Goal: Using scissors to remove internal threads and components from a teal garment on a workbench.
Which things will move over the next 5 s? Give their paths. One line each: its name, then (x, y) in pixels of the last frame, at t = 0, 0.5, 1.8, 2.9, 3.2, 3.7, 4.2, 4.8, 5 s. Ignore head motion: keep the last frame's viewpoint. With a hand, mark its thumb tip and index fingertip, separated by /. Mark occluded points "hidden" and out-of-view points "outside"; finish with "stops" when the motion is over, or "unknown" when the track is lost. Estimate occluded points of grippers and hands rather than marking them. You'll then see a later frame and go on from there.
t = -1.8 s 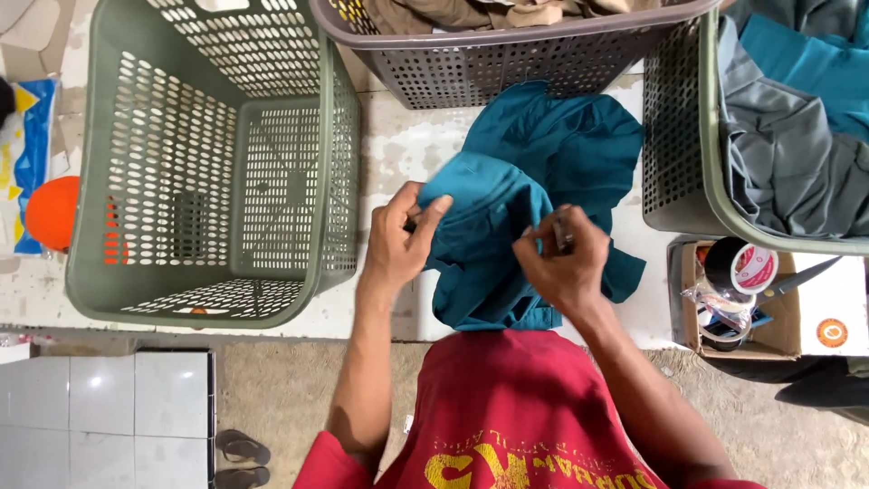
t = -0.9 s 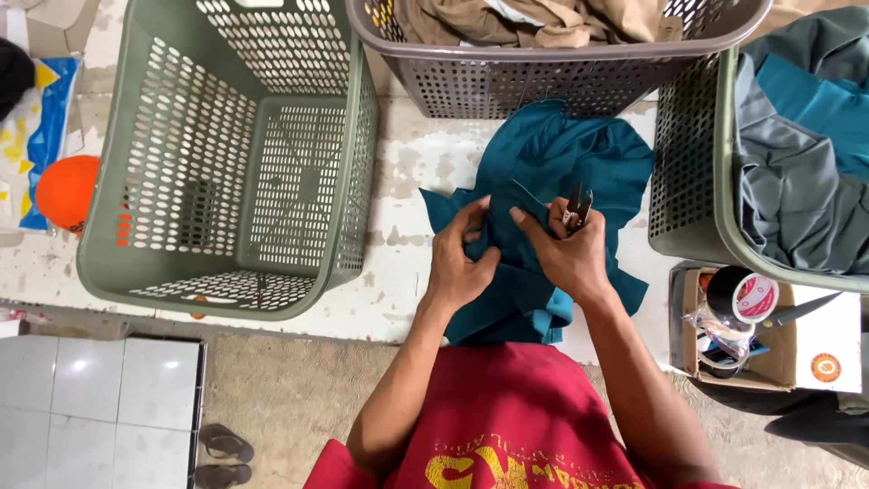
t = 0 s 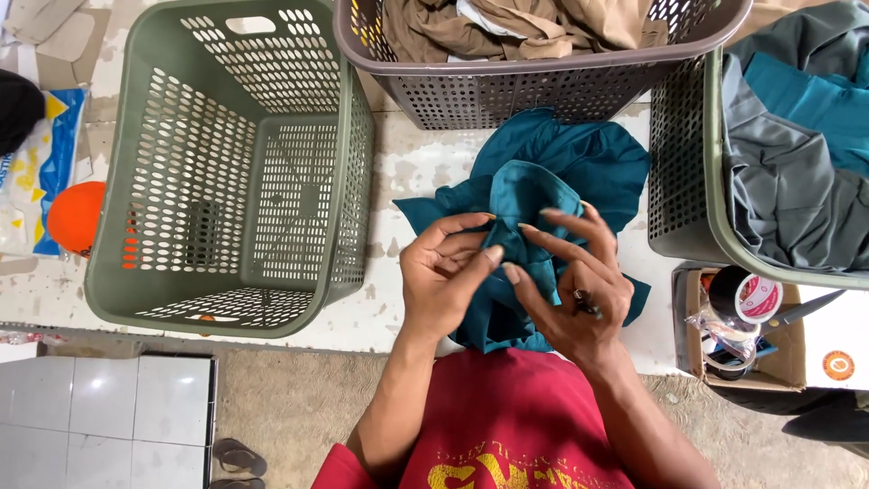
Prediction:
teal shirt: (532, 217) (538, 215) (540, 212) (545, 218) (546, 218) stops
small thread snips: (584, 299) (609, 265) (632, 284) (632, 270) (670, 284) (659, 271) (616, 279) (558, 267) (556, 267)
left hand: (498, 254)/(488, 218) (494, 260)/(498, 233) (520, 245)/(506, 216) (524, 270)/(511, 242) (529, 291)/(514, 258) (531, 289)/(516, 257) (522, 270)/(502, 238) (528, 265)/(503, 235) (528, 265)/(503, 235)
right hand: (505, 268)/(568, 316) (526, 279)/(591, 303) (532, 267)/(600, 305) (534, 259)/(589, 295) (549, 280)/(615, 313) (540, 270)/(610, 301) (622, 260)/(592, 288) (564, 278)/(557, 246) (562, 277)/(554, 248)

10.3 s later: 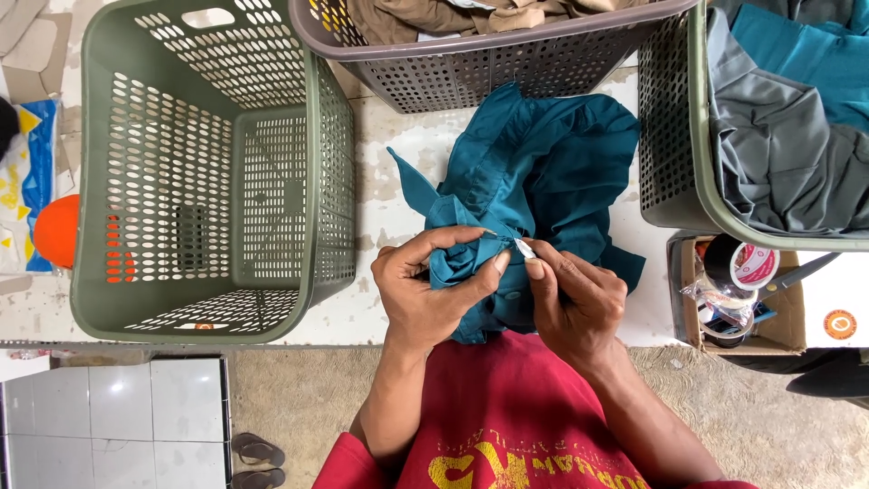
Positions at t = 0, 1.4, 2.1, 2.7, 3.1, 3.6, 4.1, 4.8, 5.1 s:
small thread snips: (531, 254) (530, 256) (531, 256) (531, 258) (562, 273) (583, 244) (539, 258) stops
left hand: (502, 263)/(478, 232) (505, 263)/(477, 232) (503, 261)/(476, 231) (502, 265)/(477, 234) (515, 282)/(492, 248) (513, 274)/(496, 243) (509, 264)/(489, 235) stops
right hand: (534, 262)/(522, 240) (530, 265)/(523, 240) (534, 266)/(522, 244) (532, 264)/(522, 236) (517, 259)/(516, 247) (543, 235)/(536, 249) (553, 267)/(537, 230) (543, 267)/(527, 246) (547, 267)/(530, 243)

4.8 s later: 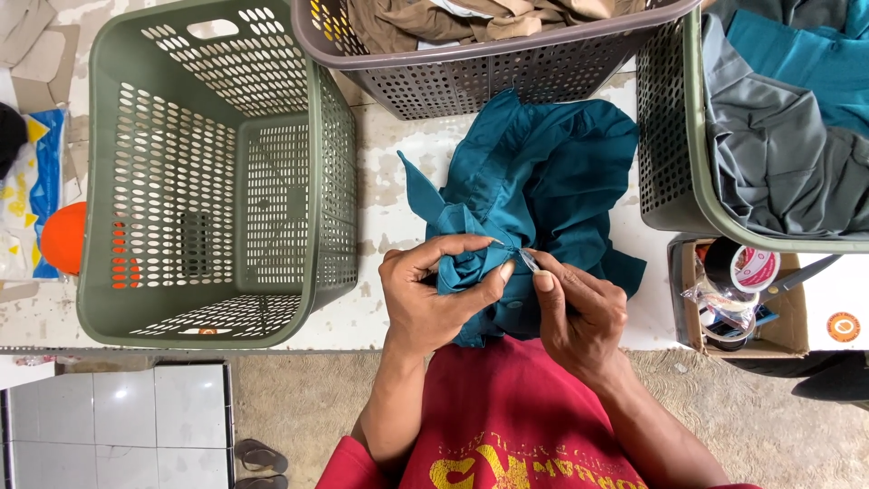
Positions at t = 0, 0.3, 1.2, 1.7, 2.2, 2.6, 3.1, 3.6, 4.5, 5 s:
small thread snips: (534, 265) (537, 265) (532, 263) (532, 263) (529, 277) (524, 285) stops
left hand: (508, 268)/(488, 238) (505, 271)/(486, 243) (508, 273)/(486, 244) (509, 269)/(486, 240) (510, 294)/(495, 266) (513, 305)/(504, 278) stops
right hand: (541, 271)/(525, 250) (544, 271)/(528, 247) (540, 274)/(528, 250) (536, 273)/(526, 244) (538, 282)/(519, 254) (535, 291)/(510, 265) (544, 293)/(513, 267) (543, 290)/(518, 266) (539, 293)/(510, 266) (539, 294)/(510, 267)

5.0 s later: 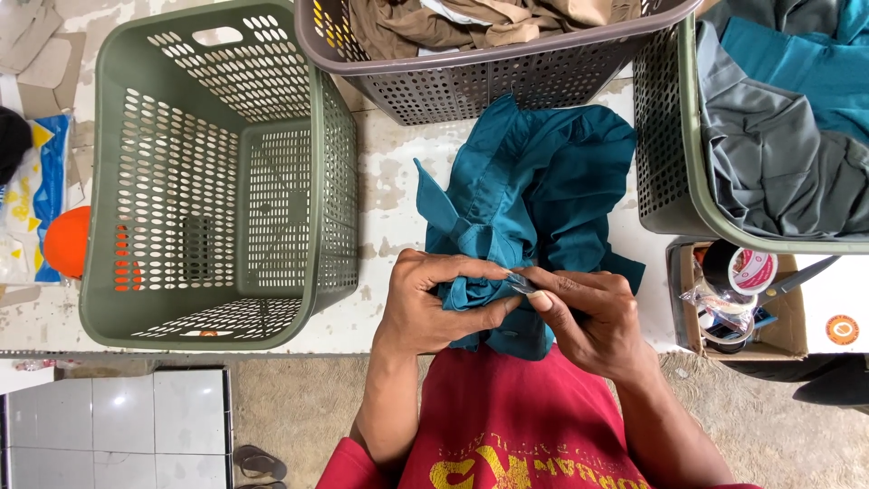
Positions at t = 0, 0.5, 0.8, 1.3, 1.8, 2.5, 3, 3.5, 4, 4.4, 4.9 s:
small thread snips: (525, 285) (525, 280) (524, 279) (527, 278) (522, 281) (564, 337) (561, 332) (579, 290) (582, 287) (553, 290) (532, 293)
left hand: (516, 306)/(506, 277) (516, 304)/(504, 276) (516, 303)/(504, 275) (513, 302)/(501, 276) (515, 307)/(505, 278) (502, 284)/(497, 264) (486, 289)/(491, 286) (491, 297)/(498, 285) (494, 301)/(489, 296) (493, 289)/(466, 268) (497, 291)/(468, 267)
right hand: (537, 292)/(509, 266) (539, 284)/(514, 266) (540, 282)/(515, 264) (540, 278)/(513, 258) (532, 288)/(506, 260) (518, 299)/(520, 286) (503, 311)/(506, 291) (522, 284)/(521, 304) (527, 279)/(527, 307) (572, 298)/(539, 260) (546, 304)/(520, 278)

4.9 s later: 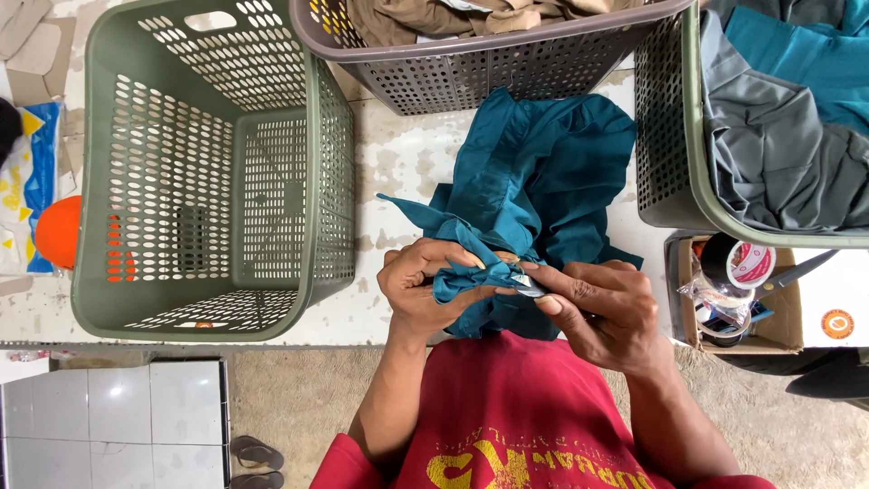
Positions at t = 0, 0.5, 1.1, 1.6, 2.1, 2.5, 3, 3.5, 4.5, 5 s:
teal shirt: (525, 208) (524, 208) (523, 210) (523, 210) (523, 209) (523, 209) (521, 209) (521, 213) (511, 218) (497, 223)
small thread snips: (532, 285) (527, 286) (527, 286) (525, 289) (525, 286) (520, 285) (566, 273) (576, 232) (590, 176) (608, 126)
left hand: (496, 283)/(467, 258) (496, 287)/(468, 261) (501, 286)/(474, 261) (499, 288)/(470, 259) (501, 286)/(476, 256) (501, 285)/(474, 255) (494, 284)/(476, 256) (486, 254)/(482, 210) (410, 229)/(427, 196) (434, 230)/(433, 231)
right hand: (546, 296)/(520, 269) (546, 298)/(521, 274) (545, 298)/(517, 274) (539, 300)/(513, 275) (538, 297)/(515, 276) (535, 298)/(513, 274) (573, 285)/(543, 249) (557, 224)/(547, 241) (523, 178)/(562, 209) (518, 132)/(576, 167)

